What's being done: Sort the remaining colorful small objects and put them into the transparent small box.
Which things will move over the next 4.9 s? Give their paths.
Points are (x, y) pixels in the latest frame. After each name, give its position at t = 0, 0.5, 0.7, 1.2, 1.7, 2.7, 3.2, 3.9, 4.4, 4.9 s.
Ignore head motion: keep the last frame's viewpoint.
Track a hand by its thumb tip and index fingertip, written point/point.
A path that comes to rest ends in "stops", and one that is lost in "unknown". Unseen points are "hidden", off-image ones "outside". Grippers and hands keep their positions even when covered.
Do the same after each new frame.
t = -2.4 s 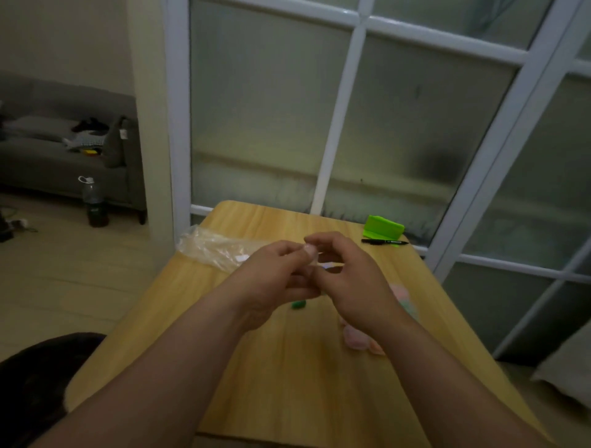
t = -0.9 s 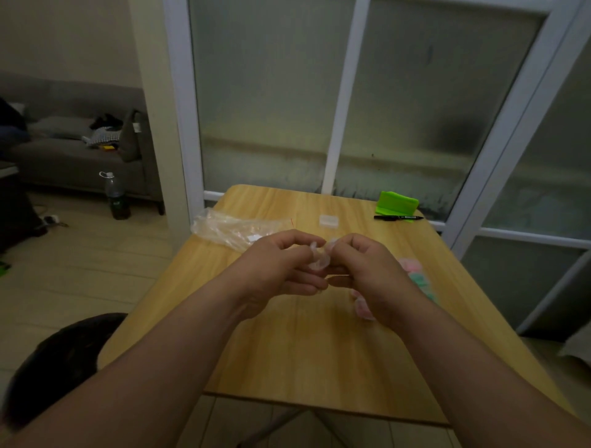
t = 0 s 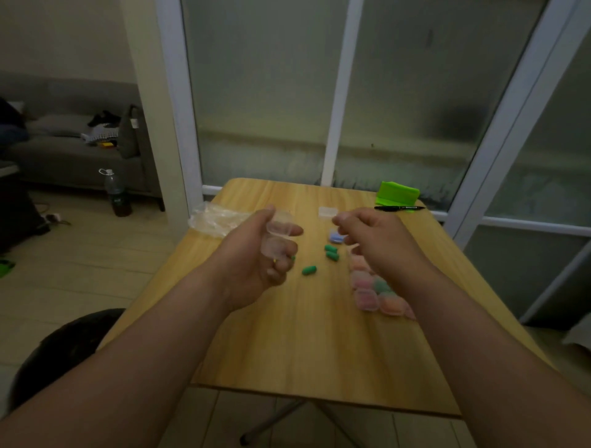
small transparent box: (276, 236) (259, 236) (267, 241) (290, 250) (291, 249) (247, 241) (261, 244) (281, 249) (278, 251) (288, 250)
green earplug: (309, 271) (309, 271) (305, 270) (298, 241) (286, 263) (244, 250) (260, 253) (279, 258) (279, 261) (288, 263)
green earplug: hidden (289, 258) (289, 258) hidden hidden (287, 260) (289, 265) (283, 238) (277, 253) (288, 255)
left hand: (278, 214)/(301, 235) (251, 212)/(280, 224) (257, 217)/(286, 232) (278, 229)/(306, 242) (282, 227)/(313, 241) (235, 215)/(265, 228) (252, 219)/(280, 231) (273, 225)/(297, 235) (273, 226)/(301, 236) (273, 223)/(305, 242)
right hand: (341, 212)/(333, 224) (316, 265)/(308, 253) (310, 266)/(307, 262) (306, 244)/(306, 241) (291, 259)/(291, 258) (294, 252)/(294, 253) (295, 258)/(289, 259) (291, 239)/(290, 235) (283, 247)/(279, 242) (301, 228)/(292, 217)

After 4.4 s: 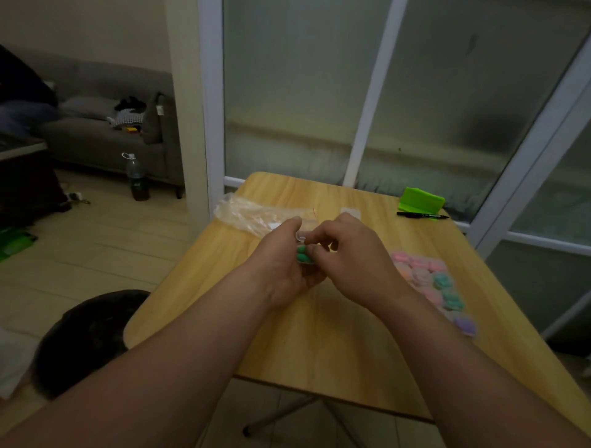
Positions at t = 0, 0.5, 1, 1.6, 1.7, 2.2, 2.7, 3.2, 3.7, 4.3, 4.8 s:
small transparent box: (302, 248) (312, 248) (315, 257) (323, 267) (323, 270) (387, 257) (362, 263) (357, 275) stops
small transparent box: (351, 212) (351, 212) (351, 212) (351, 212) (351, 212) (351, 212) (351, 212) (351, 212) (351, 212) (350, 211) (351, 227)
green earplug: (303, 258) (311, 261) (314, 262) (347, 260) (352, 259) (380, 258) (357, 266) (359, 274) (362, 283) (362, 283) hidden
green earplug: (302, 249) (312, 253) (314, 256) (348, 254) (354, 254) (381, 252) (358, 261) (360, 269) (362, 277) (362, 277) hidden
left hand: (301, 222)/(327, 235) (301, 220)/(331, 242) (311, 223)/(332, 248) (330, 258)/(344, 256) (332, 266)/(345, 264) (356, 245)/(361, 248) (318, 226)/(324, 227) (309, 217)/(316, 218) (300, 183)/(316, 192) (313, 191)/(324, 200) (350, 216)/(358, 232)
right hand: (310, 245)/(306, 239) (329, 227)/(320, 215) (312, 267)/(316, 249) (318, 273)/(321, 237) (318, 280)/(317, 250) (380, 262)/(385, 232) (359, 270)/(358, 251) (358, 270)/(360, 247) (363, 216)/(361, 209) (348, 216)/(358, 219) (345, 230)/(351, 215)

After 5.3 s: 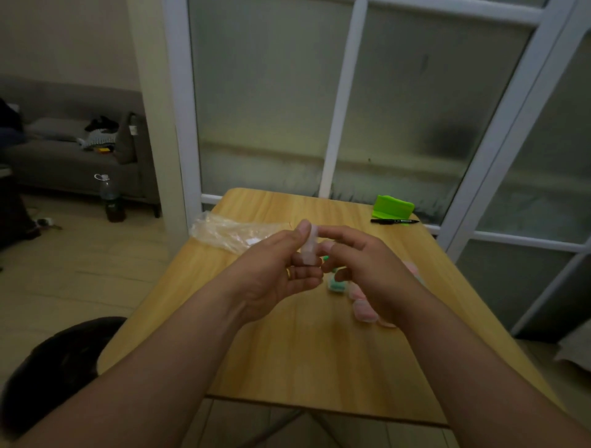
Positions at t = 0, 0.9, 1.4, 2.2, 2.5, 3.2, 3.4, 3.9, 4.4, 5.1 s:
small transparent box: (309, 246) (330, 253) (320, 260) (306, 270) (268, 244) (282, 256) (290, 258) (300, 267) (292, 252) (295, 253)
green earplug: (330, 267) (330, 267) (330, 267) (330, 267) (330, 267) (327, 260) (315, 232) (299, 260) (292, 249) (301, 257)
green earplug: (325, 259) (325, 259) (325, 259) (325, 259) (325, 259) (325, 259) (325, 259) (326, 259) (327, 260) (319, 229)
left hand: (311, 223)/(321, 241) (334, 249)/(322, 232) (314, 237)/(328, 244) (303, 238)/(328, 249) (267, 224)/(285, 228) (275, 230)/(299, 241) (280, 232)/(304, 242) (290, 240)/(317, 247) (276, 234)/(301, 241) (280, 236)/(305, 244)
right hand: (323, 243)/(312, 230) (332, 240)/(326, 247) (321, 234)/(316, 246) (318, 244)/(311, 225) (345, 242)/(339, 240) (335, 256)/(339, 262) (319, 229)/(323, 235) (308, 254)/(310, 255) (336, 256)/(333, 256) (328, 232)/(326, 227)

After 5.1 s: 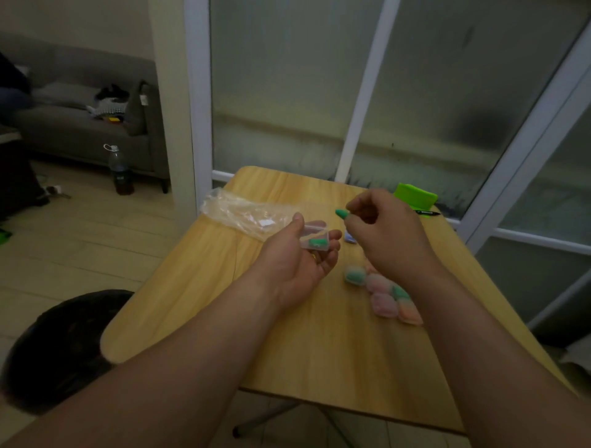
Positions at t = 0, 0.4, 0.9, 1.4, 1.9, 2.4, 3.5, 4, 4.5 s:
small transparent box: (315, 238) (319, 246) (317, 243) (325, 235) (340, 237) (355, 234) hidden (310, 266) hidden
green earplug: (319, 243) (320, 249) (317, 247) (323, 238) (336, 241) (349, 234) hidden hidden hidden
green earplug: (343, 213) (319, 236) (317, 239) (325, 231) (336, 236) (352, 231) hidden hidden hidden
clear plastic bag: (248, 215) (248, 215) (248, 215) (248, 215) (248, 215) (248, 215) (242, 220) outside outside
left hand: (298, 218)/(324, 229) (305, 225)/(333, 234) (298, 212)/(334, 230) (320, 224)/(335, 235) (332, 224)/(337, 250) (340, 211)/(343, 246) (236, 202)/(243, 201) outside outside
right hand: (351, 218)/(350, 212) (329, 236)/(322, 232) (335, 217)/(323, 216) (324, 245)/(334, 222) (341, 236)/(339, 251) (350, 239)/(352, 215) (284, 232)/(285, 244) (129, 231)/(134, 246) (76, 277)/(88, 277)

